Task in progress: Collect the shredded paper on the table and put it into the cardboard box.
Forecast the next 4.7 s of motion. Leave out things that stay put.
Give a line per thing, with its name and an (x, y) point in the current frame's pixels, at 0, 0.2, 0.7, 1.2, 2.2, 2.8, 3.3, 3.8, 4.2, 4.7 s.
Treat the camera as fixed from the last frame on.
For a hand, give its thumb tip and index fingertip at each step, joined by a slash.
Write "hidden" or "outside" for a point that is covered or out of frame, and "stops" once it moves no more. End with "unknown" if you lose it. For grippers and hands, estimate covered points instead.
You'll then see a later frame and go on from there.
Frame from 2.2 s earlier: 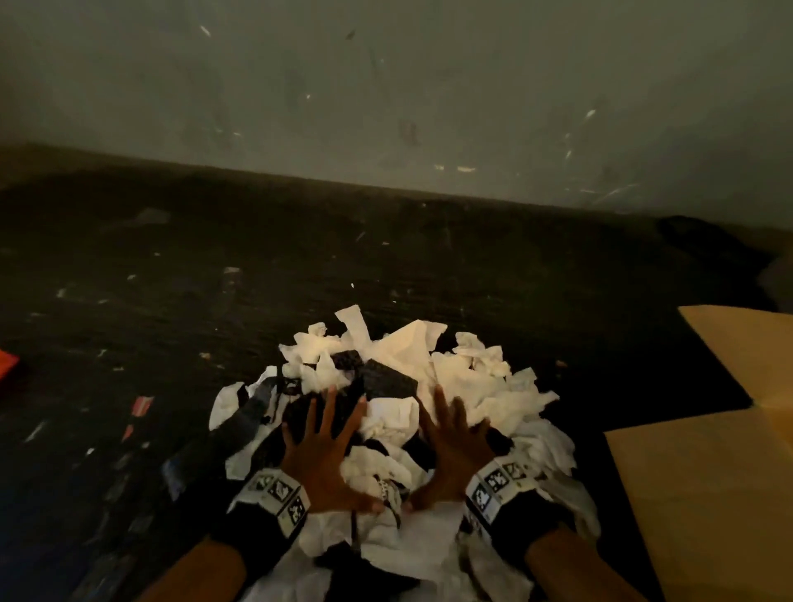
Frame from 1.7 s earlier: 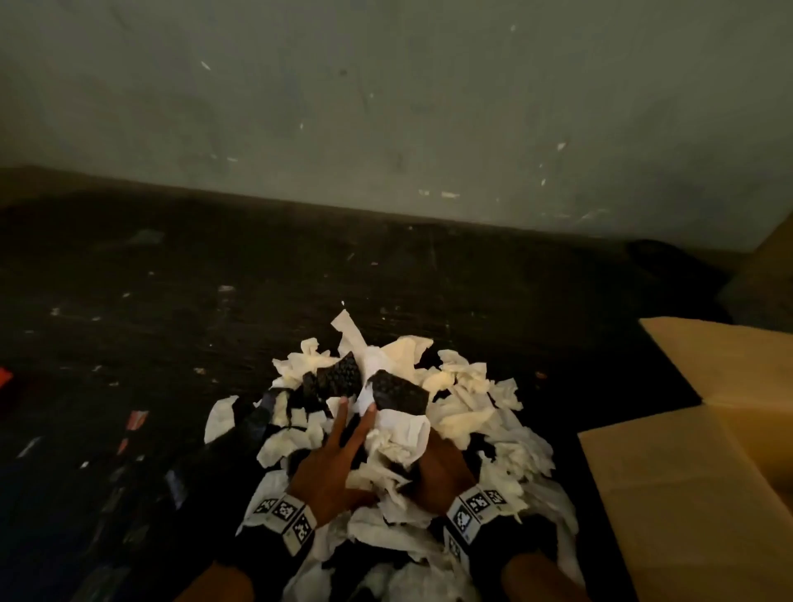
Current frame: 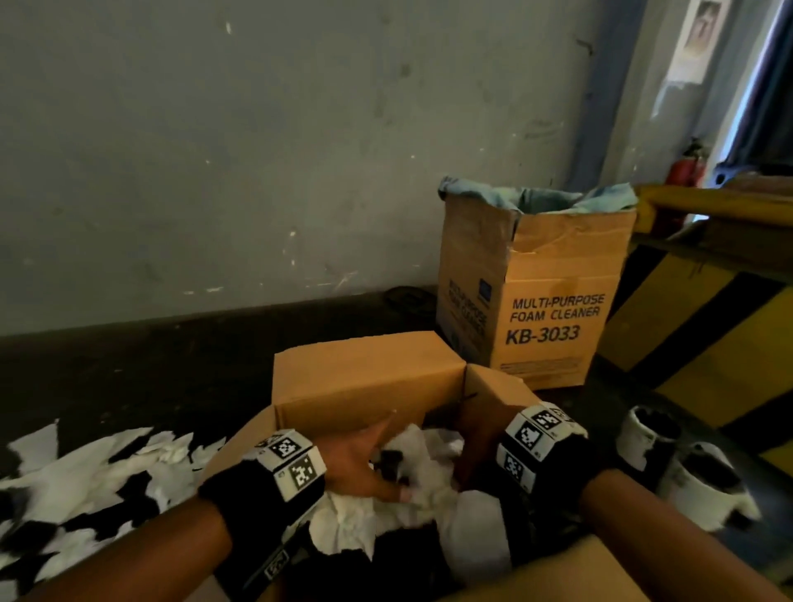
bunch of shredded paper: hidden hidden outside outside outside outside outside (108, 434) (382, 367) (429, 513)
left hand: (413, 489)/(399, 402) (426, 439)/(402, 383) (368, 407)/(380, 376) outside/(323, 548) outside outside outside outside (323, 384)/(309, 341) (439, 486)/(438, 402)
right hand: (450, 467)/(440, 429) (463, 468)/(447, 432) outside outside/(414, 581) (89, 555)/(156, 488) outside/(3, 573) outside outside (326, 399)/(338, 297) (458, 474)/(431, 432)

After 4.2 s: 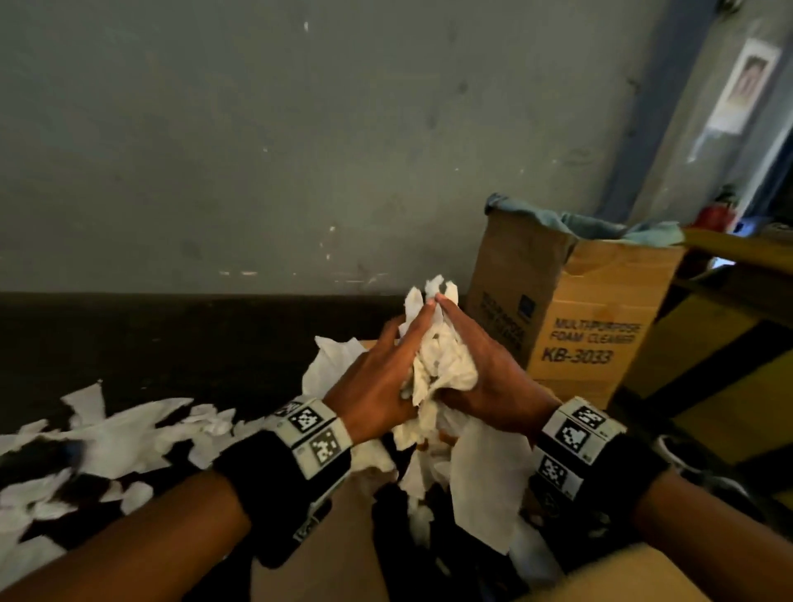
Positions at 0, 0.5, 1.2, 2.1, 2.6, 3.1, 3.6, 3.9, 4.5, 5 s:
bunch of shredded paper: (436, 366) (459, 512) (502, 465) (502, 465) hidden hidden hidden hidden hidden hidden
bunch of shredded paper: (105, 441) (105, 441) (105, 441) (105, 441) (84, 461) (34, 508) (19, 524) (21, 488) (237, 317) (464, 444)
left hand: (423, 373)/(403, 332) (510, 481)/(503, 404) (72, 598)/(107, 497) outside outside outside outside outside (221, 388)/(188, 278) (477, 490)/(472, 379)
right hand: (422, 387)/(439, 294) (518, 474)/(486, 433) (115, 532)/(115, 476) outside/(46, 586) (86, 431)/(146, 387) (7, 531)/(41, 437) outside outside (192, 384)/(214, 258) (480, 481)/(469, 373)

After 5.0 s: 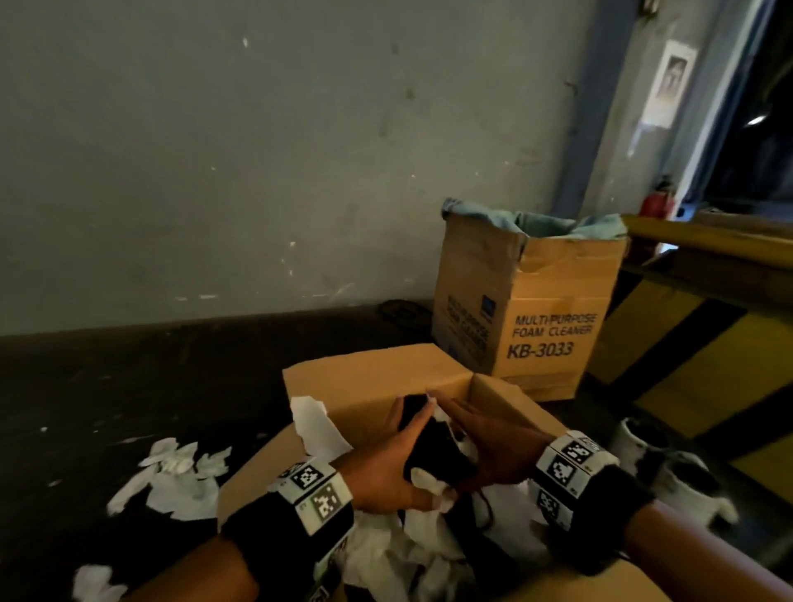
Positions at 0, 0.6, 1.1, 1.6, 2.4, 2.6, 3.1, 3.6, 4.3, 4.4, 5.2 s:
bunch of shredded paper: (434, 453) (274, 494) (274, 494) (274, 494) (274, 494) (274, 494) (274, 494) (274, 494) (274, 494) (274, 494) hidden
bunch of shredded paper: outside outside outside outside outside outside outside outside outside outside (453, 391)
left hand: (444, 500)/(432, 388) (182, 542)/(190, 449) outside outside outside outside outside outside outside outside (446, 406)/(457, 326)
right hand: (448, 490)/(430, 381) (237, 509)/(219, 400) outside outside (122, 492)/(159, 453) (93, 521)/(124, 490) (33, 597)/(109, 514) outside outside outside (436, 430)/(449, 321)

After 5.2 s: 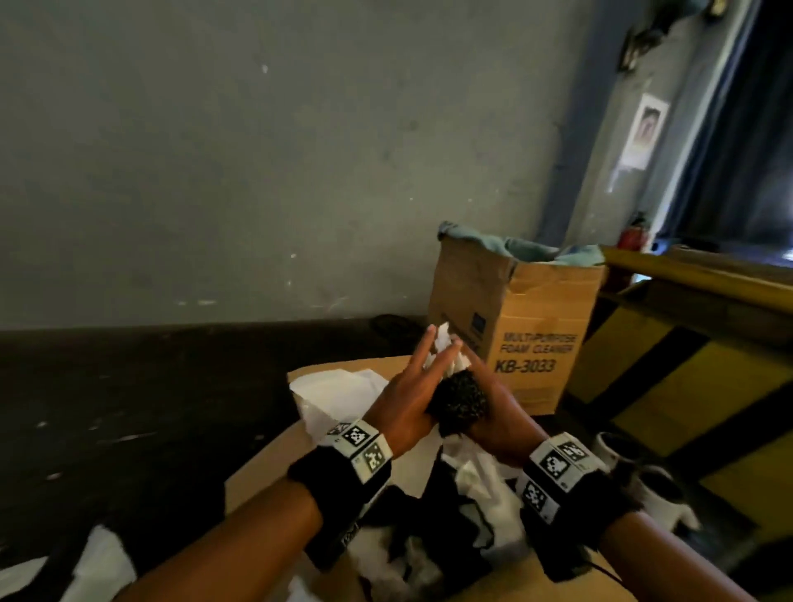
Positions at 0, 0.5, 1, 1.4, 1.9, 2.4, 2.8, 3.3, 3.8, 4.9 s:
bunch of shredded paper: (452, 391) (407, 498) (407, 498) (407, 498) (407, 498) hidden hidden hidden hidden hidden
bunch of shredded paper: (87, 571) (87, 571) (87, 571) (87, 571) outside outside outside outside outside (435, 450)
left hand: (446, 404)/(459, 333) (390, 467)/(393, 397) outside outside outside outside outside outside outside (440, 474)/(437, 398)
right hand: (437, 424)/(452, 329) (422, 452)/(411, 384) outside/(3, 585) outside outside/(17, 572) outside/(76, 540) outside outside outside (453, 471)/(430, 429)

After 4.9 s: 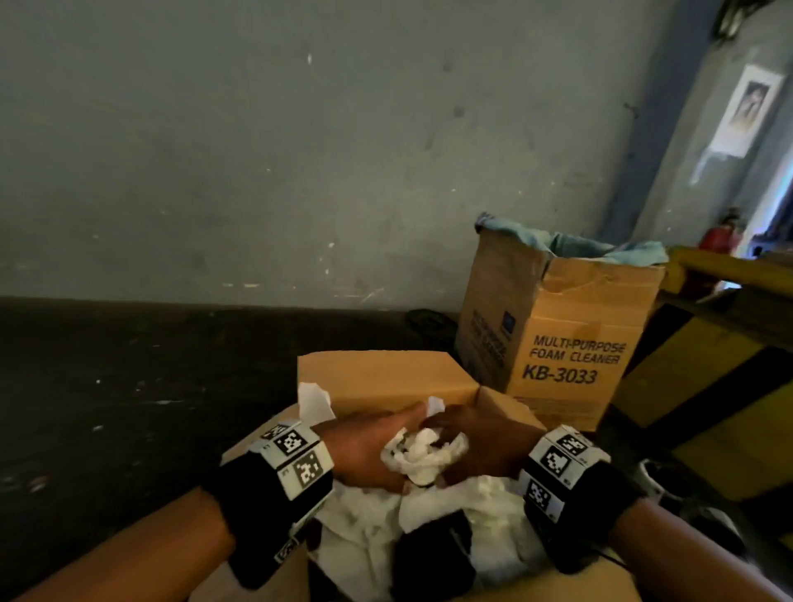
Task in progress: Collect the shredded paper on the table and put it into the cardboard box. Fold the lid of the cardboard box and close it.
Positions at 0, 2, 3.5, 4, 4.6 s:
cardboard box: (403, 496) (403, 496) (403, 496) (403, 496) (407, 535)
bunch of shredded paper: (424, 453) (419, 500) (443, 480) (410, 501) (410, 501)
left hand: (414, 480)/(426, 397) (445, 529)/(398, 444) (489, 500)/(468, 411) outside/(498, 582) outside

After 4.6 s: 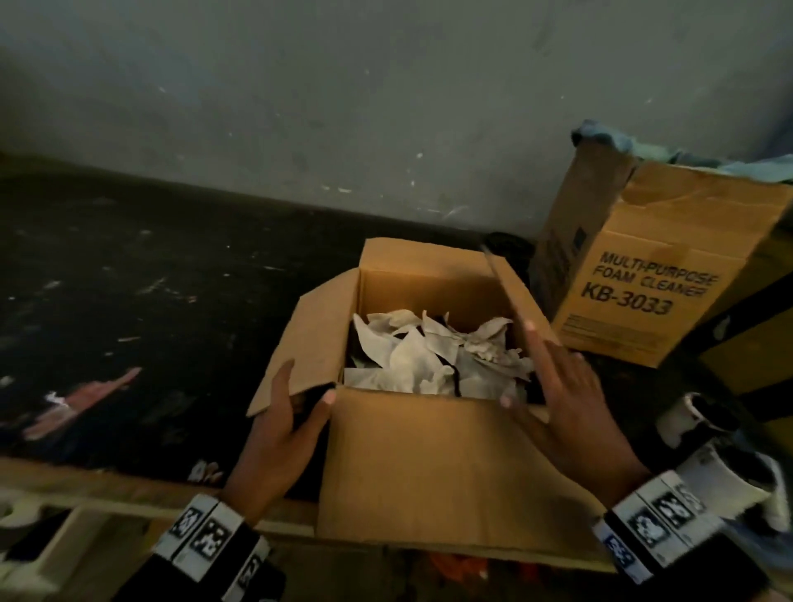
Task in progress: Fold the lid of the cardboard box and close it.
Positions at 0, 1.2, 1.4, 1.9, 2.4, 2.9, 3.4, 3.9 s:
cardboard box: (434, 391) (429, 344) (422, 345) (446, 375) (456, 409) (456, 391) (445, 385) (415, 382)
left hand: (333, 391)/(295, 351) (400, 264)/(377, 244) (397, 249)/(370, 226) (370, 243)/(384, 262) (400, 507)/(429, 416) (408, 464)/(448, 362) (413, 314)/(397, 281) (376, 319)/(369, 293)
right hand: (499, 395)/(536, 319) (500, 278)/(516, 257) (499, 272)/(522, 246) (530, 261)/(520, 286) (477, 527)/(467, 409) (538, 491)/(521, 377) (536, 322)/(528, 283) (481, 328)/(486, 309)

